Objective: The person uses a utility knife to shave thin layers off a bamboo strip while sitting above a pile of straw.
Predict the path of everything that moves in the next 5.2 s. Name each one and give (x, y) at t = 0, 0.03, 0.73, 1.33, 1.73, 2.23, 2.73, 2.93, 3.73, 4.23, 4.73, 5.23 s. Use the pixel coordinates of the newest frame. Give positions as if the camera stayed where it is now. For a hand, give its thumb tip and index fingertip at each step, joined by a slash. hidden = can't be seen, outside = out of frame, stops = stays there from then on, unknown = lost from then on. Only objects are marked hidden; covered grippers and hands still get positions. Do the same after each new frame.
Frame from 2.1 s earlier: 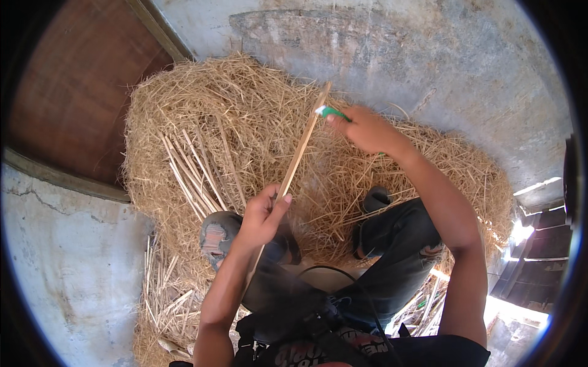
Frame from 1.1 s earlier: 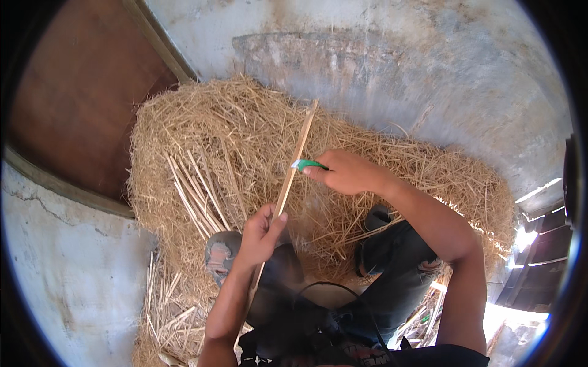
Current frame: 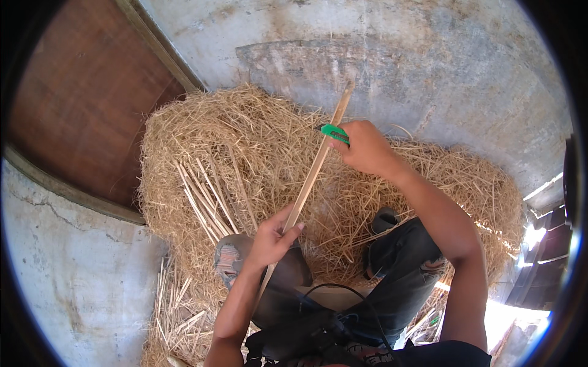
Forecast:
long bamboo strip: (301, 199) (301, 199) (295, 201) (298, 213) (304, 207) (314, 203) (303, 209) (295, 205) (302, 206) (308, 202) (301, 203) (303, 208)
green utility knife: (336, 134) (337, 135) (339, 139) (338, 141) (346, 133) (363, 121) (342, 140) (324, 175) (337, 147) (356, 119) (332, 170) (349, 130)
left hand: (303, 226)/(298, 202) (302, 226)/(297, 202) (295, 229)/(291, 203) outside (303, 246)/(290, 212) (307, 247)/(303, 225) (302, 246)/(299, 227) (298, 243)/(296, 223) (302, 246)/(300, 225) (304, 247)/(303, 225) (301, 244)/(300, 224) (304, 243)/(299, 222)
right hand: (331, 143)/(344, 146) (331, 144)/(345, 147) (313, 147)/(320, 153) (319, 148)/(336, 156) (325, 139)/(340, 147) (357, 130)/(369, 139) (345, 152)/(358, 157) (333, 179)/(345, 179) (343, 158)/(354, 162) (358, 131)/(366, 137) (342, 171)/(353, 172) (330, 141)/(345, 151)

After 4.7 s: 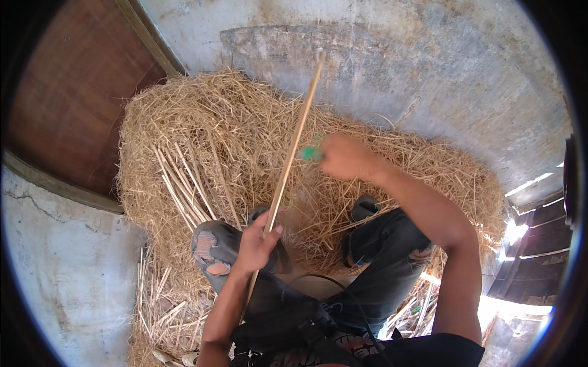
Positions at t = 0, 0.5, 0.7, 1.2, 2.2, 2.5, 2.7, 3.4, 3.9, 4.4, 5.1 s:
long bamboo strip: (280, 188) (282, 192) (288, 189) (280, 191) (293, 191) (268, 186) (267, 186) (265, 189) (282, 205) (279, 196) (279, 207)
green utility knife: (312, 154) (330, 115) (328, 113) (316, 132) (327, 130) (298, 218) (290, 181) (278, 188) (325, 106) (365, 103) (302, 144)
left hand: (280, 230)/(279, 209) (283, 229)/(278, 207) (286, 230)/(281, 208) (279, 226)/(274, 209) (286, 231)/(282, 212) (274, 217)/(269, 200) (272, 219)/(270, 202) (270, 218)/(273, 199) (282, 236)/(290, 214) (275, 231)/(290, 217) (275, 237)/(287, 223)
right hand: (323, 156)/(333, 158) (311, 125)/(326, 135) (309, 123)/(324, 134) (306, 153)/(318, 150) (318, 140)/(335, 138) (307, 228)/(318, 213) (296, 192)/(307, 189) (296, 190)/(302, 186) (336, 117)/(342, 121) (362, 113)/(370, 123) (317, 158)/(325, 159)

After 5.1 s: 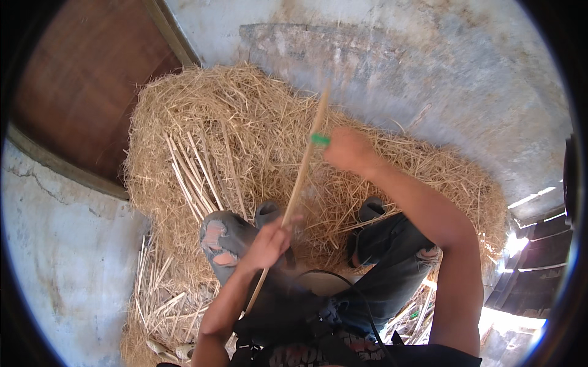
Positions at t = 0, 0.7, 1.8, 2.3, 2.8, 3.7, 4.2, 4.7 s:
long bamboo strip: (294, 200) (325, 185) (346, 217) (373, 217) (324, 204) (314, 220) (299, 241) (305, 261)
green utility knife: (321, 139) (384, 105) (364, 253) (353, 249) (339, 245) (300, 255) (296, 257) (377, 169)
left hand: (288, 229)/(300, 217) (310, 219)/(317, 209) (284, 282)/(287, 263) (292, 287)/(292, 268) (279, 273)/(275, 256) (286, 270)/(286, 258) (266, 297)/(267, 285) (247, 322)/(250, 310)
right hand: (335, 155)/(342, 157) (369, 107)/(375, 122) (341, 251)/(337, 249) (336, 250)/(324, 251) (322, 254)/(329, 256) (308, 266)/(310, 258) (305, 264)/(307, 258) (374, 184)/(380, 181)

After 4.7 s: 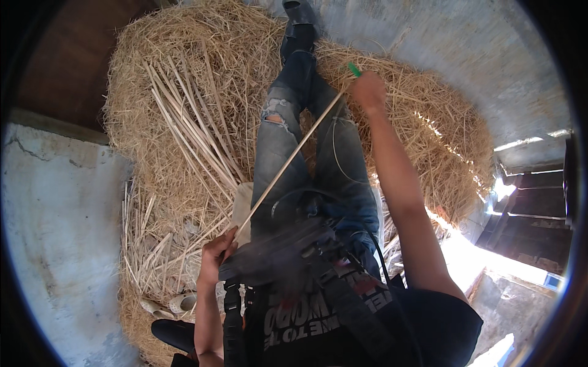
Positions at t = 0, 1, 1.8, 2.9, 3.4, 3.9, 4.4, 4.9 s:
long bamboo strip: (289, 160) (292, 115) (285, 117) (287, 127) (292, 121) (296, 144) (295, 121) (295, 124)
green utility knife: (356, 71) (281, 161) (300, 106) (299, 140) (280, 172) (332, 107) (293, 166) (314, 135)
left hand: (233, 239)/(235, 225) (270, 176)/(272, 169) (255, 198)/(256, 187) (262, 195)/(264, 188) (269, 185)/(270, 178) (257, 212)/(258, 204) (263, 190)/(261, 180) (262, 193)/(258, 179)
right hand: (355, 85)/(360, 83) (290, 171)/(294, 164) (307, 114)/(309, 109) (306, 150)/(307, 145) (290, 183)/(294, 175) (331, 121)/(335, 113) (300, 169)/(280, 136) (315, 136)/(300, 109)

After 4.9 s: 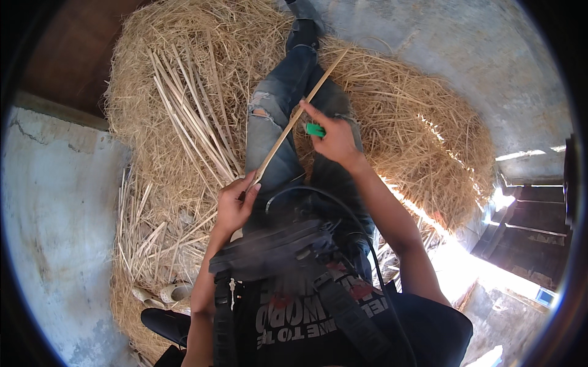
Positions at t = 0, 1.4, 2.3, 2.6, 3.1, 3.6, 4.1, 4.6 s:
long bamboo strip: (296, 117) (287, 107) (283, 149) (284, 133) (282, 107) (271, 149) (270, 151) (288, 128)
green utility knife: (315, 130) (276, 159) (321, 112) (363, 86) (306, 132) (313, 115) (306, 116) (295, 126)
left hand: (258, 185)/(255, 172) (265, 171)/(259, 163) (243, 223)/(241, 210) (238, 220)/(237, 206) (252, 176)/(253, 173) (228, 213)/(225, 198) (226, 213)/(222, 198) (257, 179)/(251, 169)
right hand: (316, 132)/(302, 103) (287, 171)/(289, 165) (326, 125)/(330, 121) (356, 97)/(363, 99) (306, 132)/(311, 129) (315, 117)/(316, 122) (309, 115)/(312, 124) (294, 128)/(298, 135)

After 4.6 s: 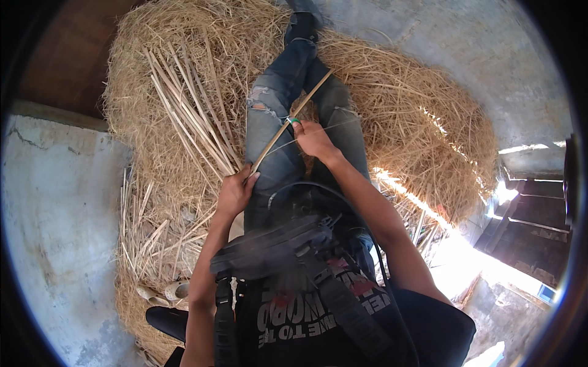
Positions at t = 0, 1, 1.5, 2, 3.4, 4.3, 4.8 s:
long bamboo strip: (288, 123) (290, 111) (294, 102) (285, 111) (279, 131) (296, 109) (297, 112)
green utility knife: (294, 121) (273, 152) (280, 145) (296, 137) (291, 130) (288, 143) (284, 141)
left hand: (257, 176)/(251, 166) (267, 164)/(257, 170) (265, 165)/(258, 153) (252, 173)/(247, 170) (243, 191)/(241, 197) (267, 161)/(262, 171) (267, 167)/(259, 170)
right hand: (294, 123)/(298, 130) (273, 153)/(282, 163) (266, 157)/(272, 154) (285, 146)/(294, 142) (287, 137)/(293, 138) (286, 154)/(291, 152) (272, 150)/(277, 147)

